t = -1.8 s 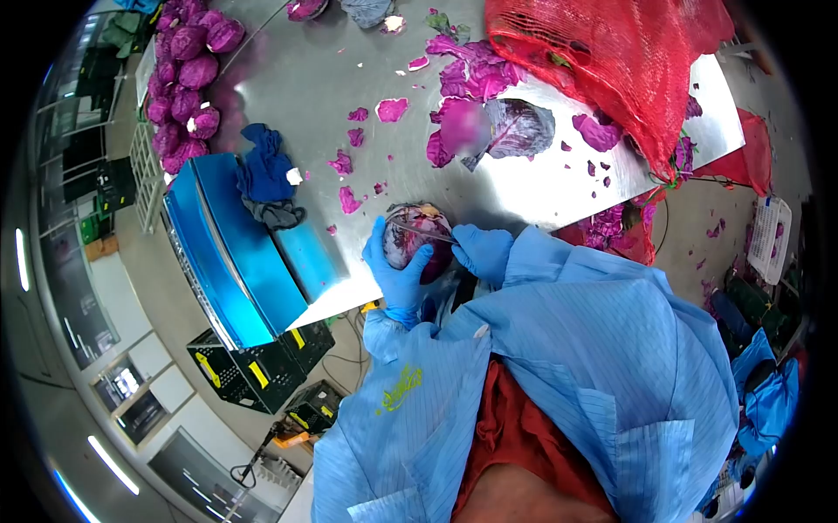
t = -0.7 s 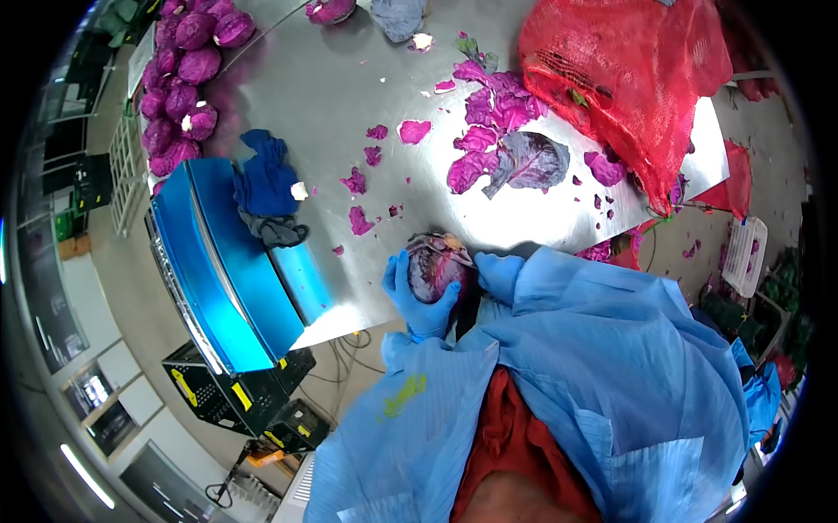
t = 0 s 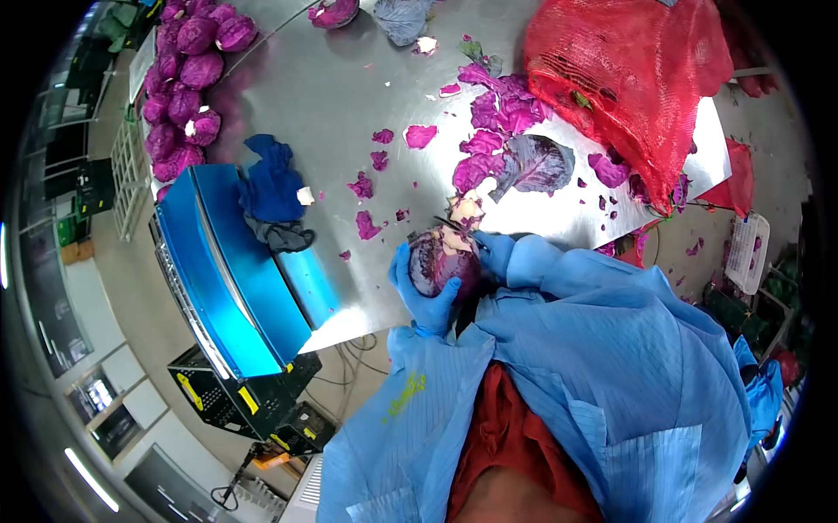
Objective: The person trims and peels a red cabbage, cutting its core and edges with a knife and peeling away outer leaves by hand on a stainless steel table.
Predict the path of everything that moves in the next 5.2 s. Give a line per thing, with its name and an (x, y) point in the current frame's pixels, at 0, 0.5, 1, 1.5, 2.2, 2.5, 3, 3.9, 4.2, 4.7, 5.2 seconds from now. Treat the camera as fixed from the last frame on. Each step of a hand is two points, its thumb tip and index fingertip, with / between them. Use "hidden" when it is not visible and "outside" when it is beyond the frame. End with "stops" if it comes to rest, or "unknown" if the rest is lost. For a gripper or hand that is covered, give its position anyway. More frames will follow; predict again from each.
red cabbage head: (444, 263) (435, 255) (435, 261) (437, 259) (441, 263) (435, 267) (434, 270) (431, 275) (445, 266) stops
small knife: (458, 229) (463, 218) (454, 221) (454, 212) (455, 201) (475, 190) (450, 236) (527, 167) hidden hidden hidden
narrow purple cabbage leaf: hidden hidden hidden hidden (459, 219) (476, 220) (536, 177) stops
left hand: (461, 279)/(407, 249) (441, 285)/(393, 242) (457, 276)/(387, 258) (462, 277)/(393, 253) (467, 275)/(398, 259) (457, 285)/(391, 261) (449, 296)/(391, 256) (444, 289)/(390, 251) (462, 292)/(402, 247) (465, 278)/(399, 252) (477, 281)/(408, 252)
right hand: (472, 254)/(465, 249) (469, 246)/(466, 230) (471, 247)/(471, 224) (466, 262)/(463, 223) (474, 230)/(470, 227) (488, 222)/(483, 211) (446, 258)/(454, 239) (519, 192)/(534, 158) (472, 251)/(464, 219) (469, 271)/(458, 229) (469, 256)/(466, 233)

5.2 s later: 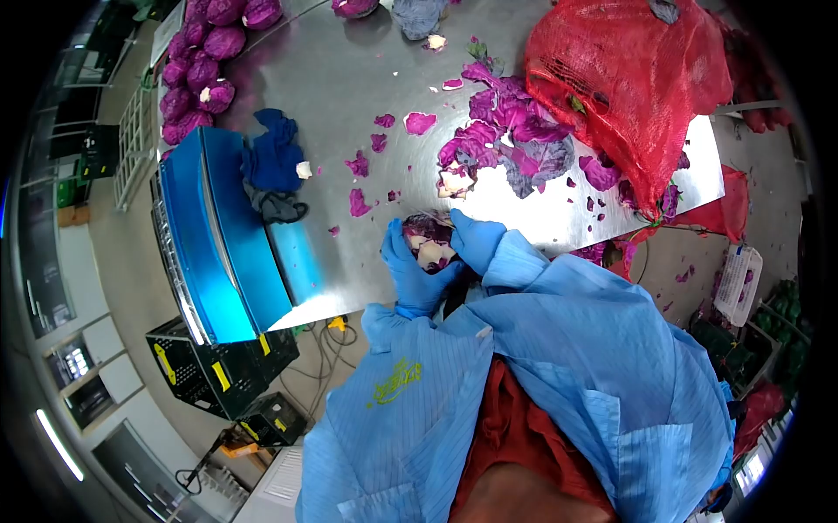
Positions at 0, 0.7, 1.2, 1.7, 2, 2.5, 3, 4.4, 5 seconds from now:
red cabbage head: (431, 242) (437, 253) (412, 253) (410, 251) (434, 231) (438, 230) (445, 231) (427, 237) (430, 241)
small knife: hidden hidden (452, 215) (555, 129) (457, 228) (449, 234) (454, 190) (439, 216) (452, 221)
grey-purple cabbage leaf: hidden hidden (448, 234) (498, 158) (501, 157) (501, 157) (501, 157) (501, 157) hidden
left hand: (459, 261)/(395, 223) (449, 285)/(404, 231) (417, 260)/(373, 245) (413, 258)/(372, 230) (463, 250)/(393, 209) (470, 258)/(404, 210) (471, 257)/(411, 212) (457, 257)/(392, 225) (453, 261)/(388, 227)
right hand: (454, 236)/(453, 215) (469, 204)/(477, 166) (449, 232)/(452, 228) (545, 152)/(569, 129) (468, 241)/(463, 196) (468, 245)/(457, 210) (463, 218)/(463, 206) (439, 242)/(445, 200) (493, 176)/(493, 174)

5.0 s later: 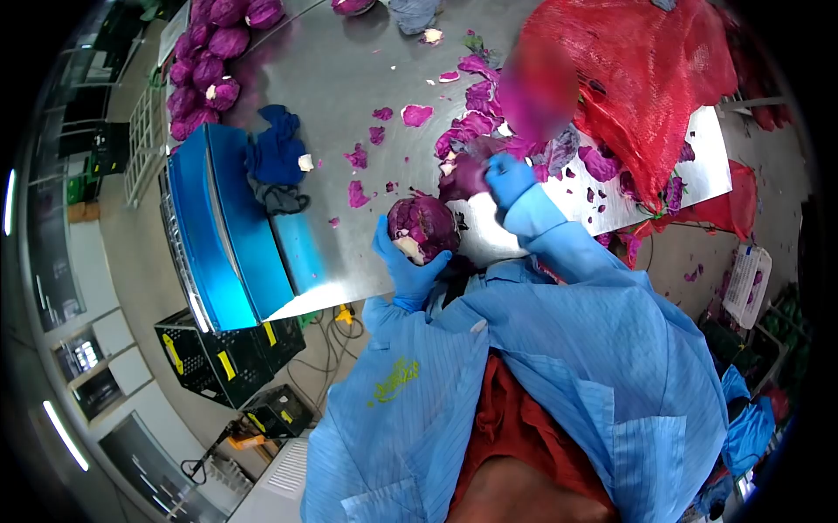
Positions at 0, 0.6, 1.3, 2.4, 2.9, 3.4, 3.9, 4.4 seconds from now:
red cabbage head: (423, 230) (428, 221) (435, 221) (437, 210) stops
small knife: (445, 211) (459, 216) (456, 192) (448, 206) (446, 196) (444, 186) (444, 183) hidden
dark purple cabbage leaf: (465, 178) (457, 157) (457, 157) (457, 157) (457, 157) (457, 157) (457, 157) hidden
left hand: (446, 250)/(382, 217) (455, 244)/(389, 203) (457, 237)/(401, 194) (453, 212)/(400, 193) (444, 207)/(393, 203) (454, 221)/(404, 193) (457, 228)/(410, 192) (452, 232)/(404, 193)
right hand: (489, 167)/(490, 164) (472, 219)/(467, 207) (470, 203)/(470, 199) (468, 224)/(472, 220) (472, 174)/(478, 173) (438, 202)/(445, 177) (455, 199)/(453, 186) (464, 179)/(467, 176)

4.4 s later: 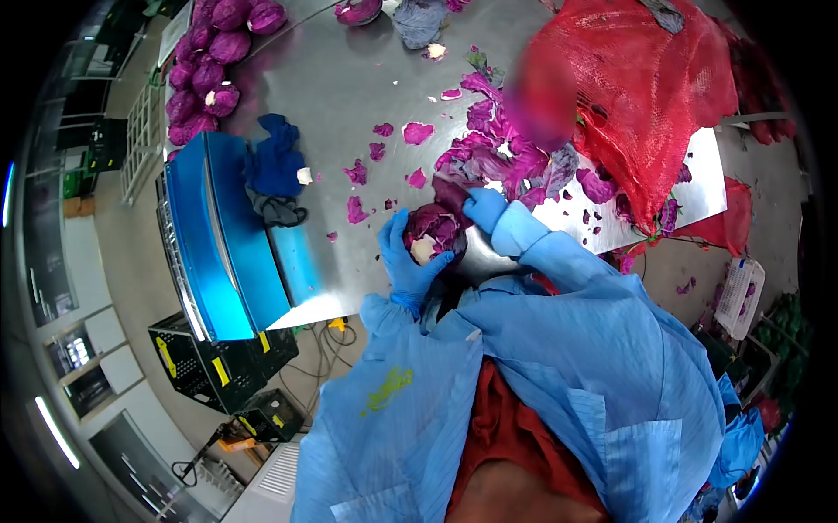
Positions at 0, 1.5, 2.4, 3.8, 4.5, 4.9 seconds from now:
red cabbage head: (435, 235) (438, 240) (436, 245) (431, 251) stops
purple cabbage leaf: (452, 195) (465, 145) stops
left hand: (450, 254)/(404, 214) (454, 260)/(404, 209) (450, 273)/(408, 217) (446, 260)/(402, 229) (425, 261)/(389, 237) (432, 261)/(391, 235)
right hand: (463, 199)/(465, 196) (439, 205)/(433, 181) (463, 154)/(473, 148) (430, 226)/(440, 216) (439, 249)/(437, 203) (446, 246)/(448, 217)

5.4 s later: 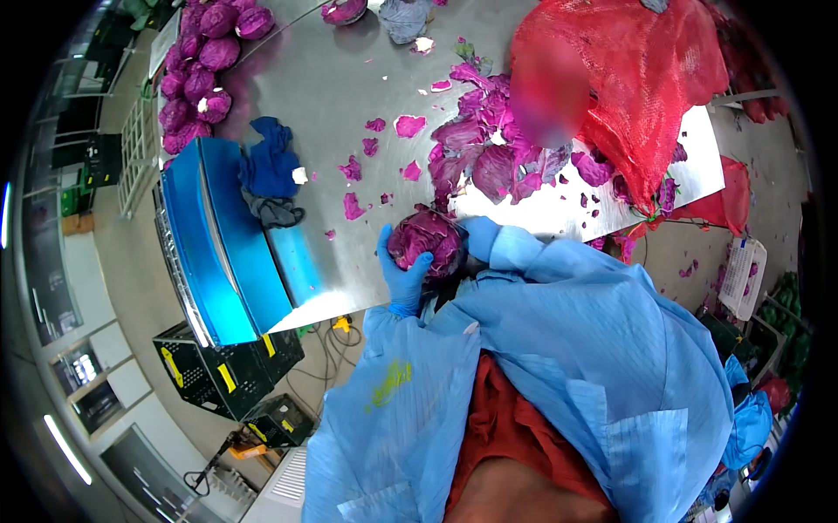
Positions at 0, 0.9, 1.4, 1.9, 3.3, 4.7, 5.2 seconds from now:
red cabbage head: (427, 245) (424, 245) (420, 244) (418, 244) (407, 253) (427, 257) (425, 250)
small knife: hidden (459, 160) (434, 212) hidden (413, 197) (424, 237) (466, 238)
left hand: (429, 254)/(387, 228) (429, 257)/(386, 230) (419, 250)/(386, 227) (405, 248)/(383, 228) (400, 244)/(375, 231) (402, 249)/(402, 231) (395, 244)/(405, 232)
right hand: (461, 240)/(453, 238) (456, 185)/(451, 161) (435, 232)/(426, 206) (423, 200)/(426, 198) (416, 219)/(423, 219) (432, 257)/(420, 238) (480, 263)/(479, 251)

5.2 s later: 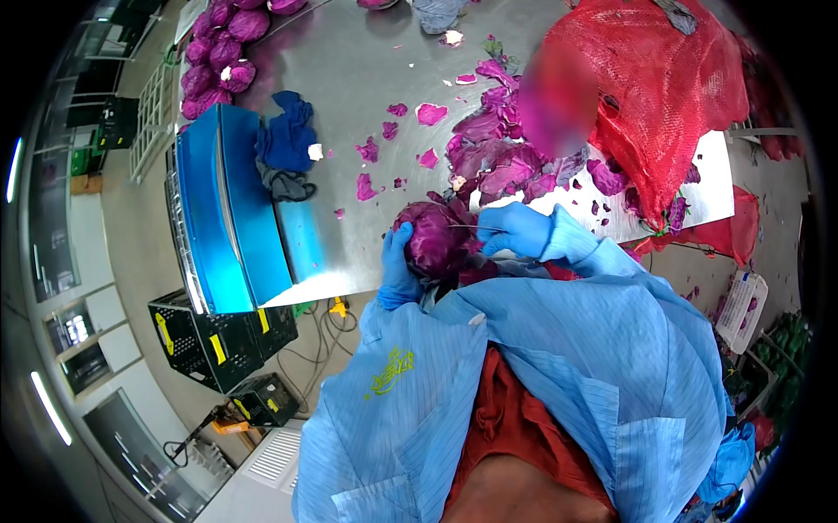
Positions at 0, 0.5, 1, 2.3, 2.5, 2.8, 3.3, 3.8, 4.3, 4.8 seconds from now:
red cabbage head: (433, 237) (439, 229) (432, 233) (434, 212) (430, 200) (423, 191) (447, 203) (452, 198) (450, 196) (448, 192)
small knife: (477, 228) (460, 213) (454, 199) (452, 184) (478, 186) (567, 157) (472, 206) (462, 207) (460, 204) (461, 194)
large purple cabbage leaf: hidden hidden hidden hidden (460, 196) (519, 165) hidden hidden hidden hidden
left hand: (405, 227)/(415, 217) (401, 215)/(440, 206) (397, 223)/(432, 212) (457, 247)/(421, 187) (445, 229)/(402, 175) (437, 204)/(390, 157) (465, 217)/(415, 177) (461, 208)/(423, 172) (458, 204)/(422, 172) (456, 192)/(417, 171)
right hand: (488, 253)/(489, 242) (457, 238)/(449, 178) (466, 212)/(462, 199) (461, 188)/(457, 183) (487, 194)/(481, 190) (559, 169)/(556, 148) (484, 218)/(483, 213) (473, 218)/(476, 214) (479, 218)/(480, 212) (475, 207)/(479, 203)

